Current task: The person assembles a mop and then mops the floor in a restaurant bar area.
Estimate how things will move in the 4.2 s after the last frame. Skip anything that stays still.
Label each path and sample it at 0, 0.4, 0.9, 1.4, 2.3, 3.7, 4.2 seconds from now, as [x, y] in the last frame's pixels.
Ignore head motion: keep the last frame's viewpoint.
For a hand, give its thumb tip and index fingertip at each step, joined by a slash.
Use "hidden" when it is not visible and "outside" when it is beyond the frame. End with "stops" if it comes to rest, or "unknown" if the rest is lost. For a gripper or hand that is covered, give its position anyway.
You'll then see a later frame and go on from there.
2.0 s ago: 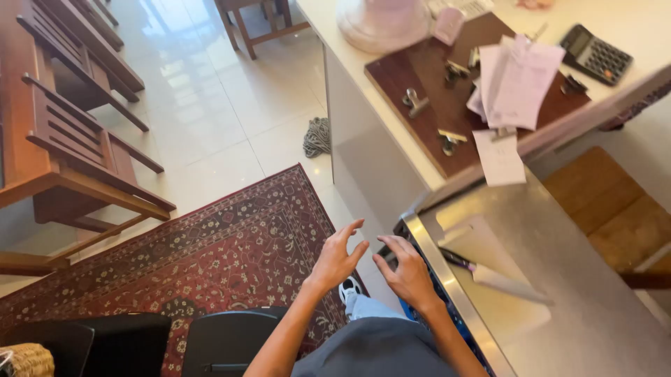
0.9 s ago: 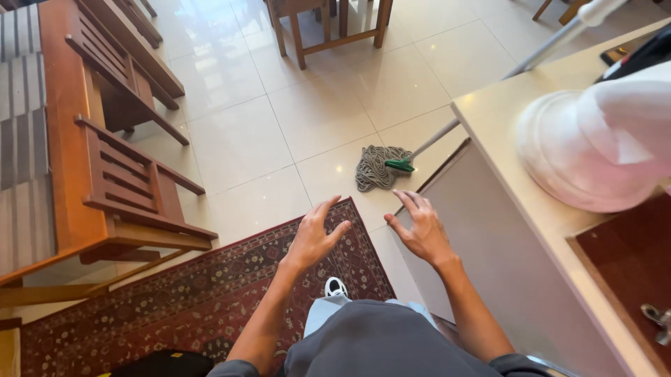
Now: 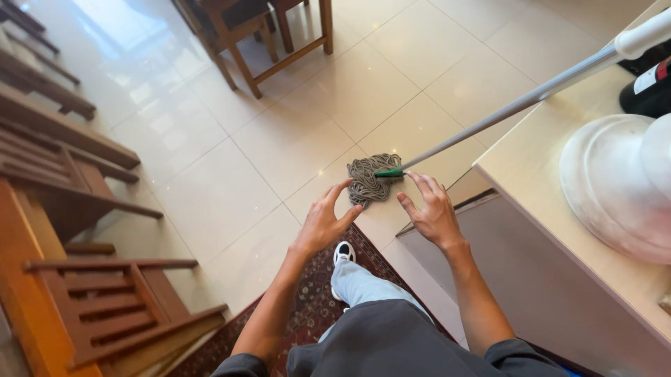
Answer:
string mop with grey pole and white grip: [493, 120] [493, 120] [493, 120] [436, 139] [358, 198] [269, 236] [231, 228]
left hand: [361, 208]/[349, 179] [349, 121]/[344, 93] [340, 36]/[351, 18] [326, 18]/[345, 10] [322, 141]/[337, 142] [262, 204]/[265, 197] [222, 190]/[226, 188]
right hand: [397, 196]/[409, 171] [381, 124]/[397, 108] [390, 76]/[417, 74] [423, 48]/[457, 58] [323, 97]/[319, 103] [54, 186]/[71, 185] outside

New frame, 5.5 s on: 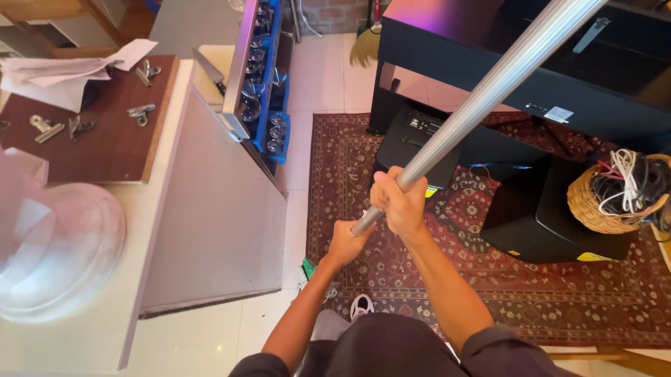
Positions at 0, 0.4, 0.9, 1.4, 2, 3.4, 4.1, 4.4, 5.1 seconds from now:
string mop with grey pole and white grip: [367, 219] [373, 173] [362, 77] [337, 27] outside outside outside outside outside
left hand: [373, 226]/[366, 236] [377, 182]/[370, 189] [369, 96]/[362, 103] [350, 51]/[342, 62] outside outside outside outside outside
right hand: [379, 174]/[394, 195] [402, 110]/[415, 136] [375, 9]/[385, 31] outside outside outside outside outside outside

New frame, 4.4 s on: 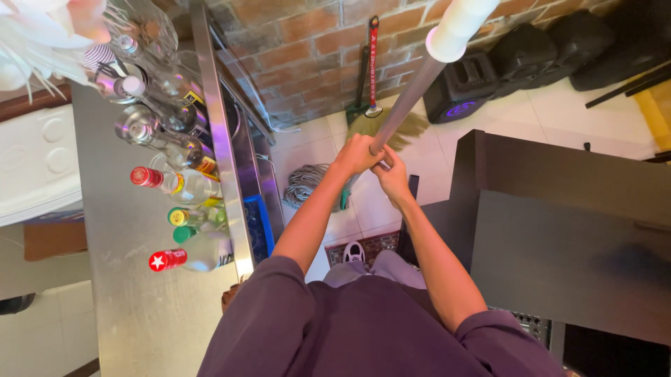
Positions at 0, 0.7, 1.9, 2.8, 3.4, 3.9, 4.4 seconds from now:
string mop with grey pole and white grip: [381, 141] [374, 100] [366, 65] [357, 64] [357, 69] [359, 83] [342, 86]
white power cord: [246, 84] [246, 84] [246, 84] [227, 76] [250, 104] [260, 86] [293, 56]
left hand: [383, 154]/[379, 150] [371, 116]/[361, 87] [243, 72]/[232, 71] [273, 96]/[264, 93] [319, 147]/[320, 144] [311, 106]/[317, 104] [306, 64]/[311, 65]
right hand: [370, 165]/[378, 141] [351, 108]/[350, 105] [346, 67]/[345, 71] [338, 64]/[336, 67] [339, 69]/[337, 71] [338, 86]/[334, 85] [322, 96]/[322, 102]

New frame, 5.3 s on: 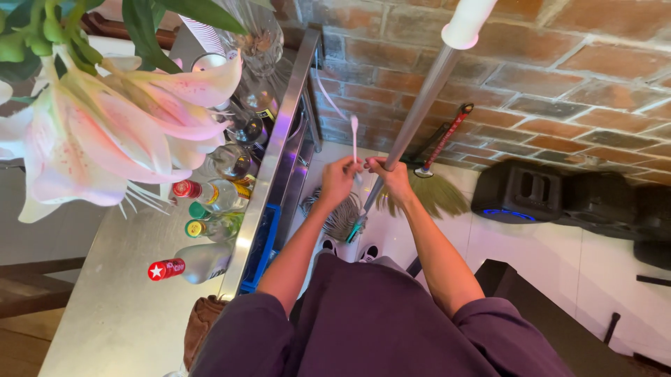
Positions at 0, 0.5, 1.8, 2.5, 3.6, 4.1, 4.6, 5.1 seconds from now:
string mop with grey pole and white grip: [392, 160] [386, 165] [391, 157] [383, 120] [375, 70] [377, 72] [380, 74] [402, 112]
white power cord: [354, 126] [343, 109] [344, 73] [321, 43] [312, 37] [309, 32] [309, 26] [316, 28]
left hand: [357, 165]/[362, 161] [347, 105]/[351, 101] [342, 80]/[343, 81] [318, 48]/[321, 48] [301, 40]/[292, 30] [302, 43]/[290, 18] [324, 64]/[310, 26] [385, 142]/[392, 112]
right hand: [371, 160]/[368, 158] [364, 170]/[358, 169] [370, 162]/[365, 158] [364, 125]/[361, 124] [355, 74]/[350, 73] [358, 74]/[353, 73] [361, 77]/[356, 74] [398, 81]/[395, 74]

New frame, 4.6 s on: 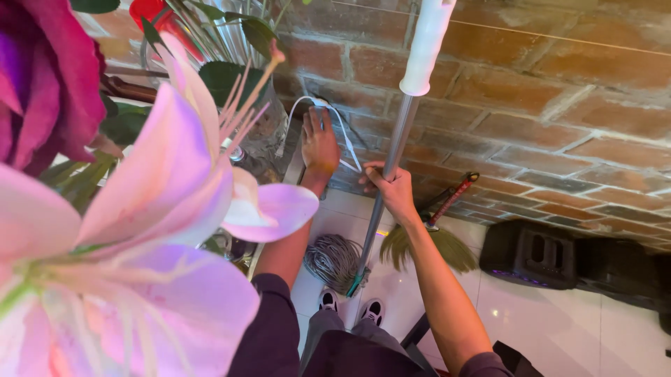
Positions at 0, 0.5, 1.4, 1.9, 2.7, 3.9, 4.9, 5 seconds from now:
string mop with grey pole and white grip: [390, 169] [410, 217] outside outside outside outside [400, 279] [397, 268]
left hand: [333, 143]/[321, 108] [391, 239]/[401, 208] outside outside outside outside [451, 282]/[461, 256] [457, 266]/[462, 242]
right hand: [369, 170]/[365, 166] [409, 193]/[407, 183] outside outside outside outside [456, 274]/[478, 257] [453, 252]/[473, 232]

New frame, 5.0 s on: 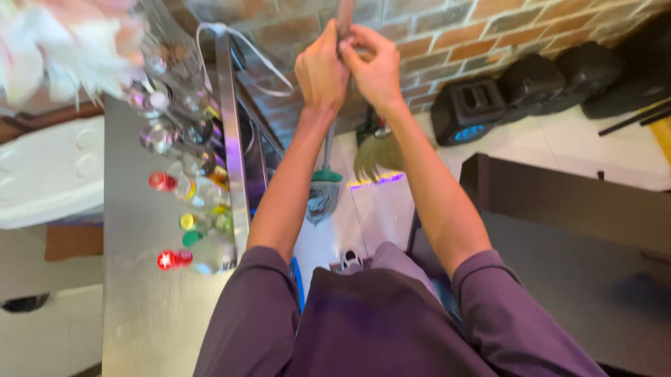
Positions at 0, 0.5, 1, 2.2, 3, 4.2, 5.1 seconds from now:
string mop with grey pole and white grip: [333, 110] [320, 87] [305, 58] [300, 61] stops
straw broom with red handle: [381, 132] [381, 132] [381, 132] [381, 132] [381, 132] [387, 135] [419, 144]
dark long-handled dustpan: [365, 128] [365, 128] [365, 128] [365, 128] [365, 128] [376, 127] [387, 163]
left hand: [344, 41]/[335, 20] [319, 72]/[317, 70] [306, 42]/[302, 35] [330, 76]/[316, 60] [374, 80]/[367, 68] [379, 99]/[380, 100] [363, 133]/[357, 135]
right hand: [343, 45]/[348, 26] [313, 60]/[316, 44] [300, 33]/[299, 21] [331, 60]/[333, 46] [385, 73]/[393, 62] [385, 65]/[392, 61] [425, 95]/[428, 95]

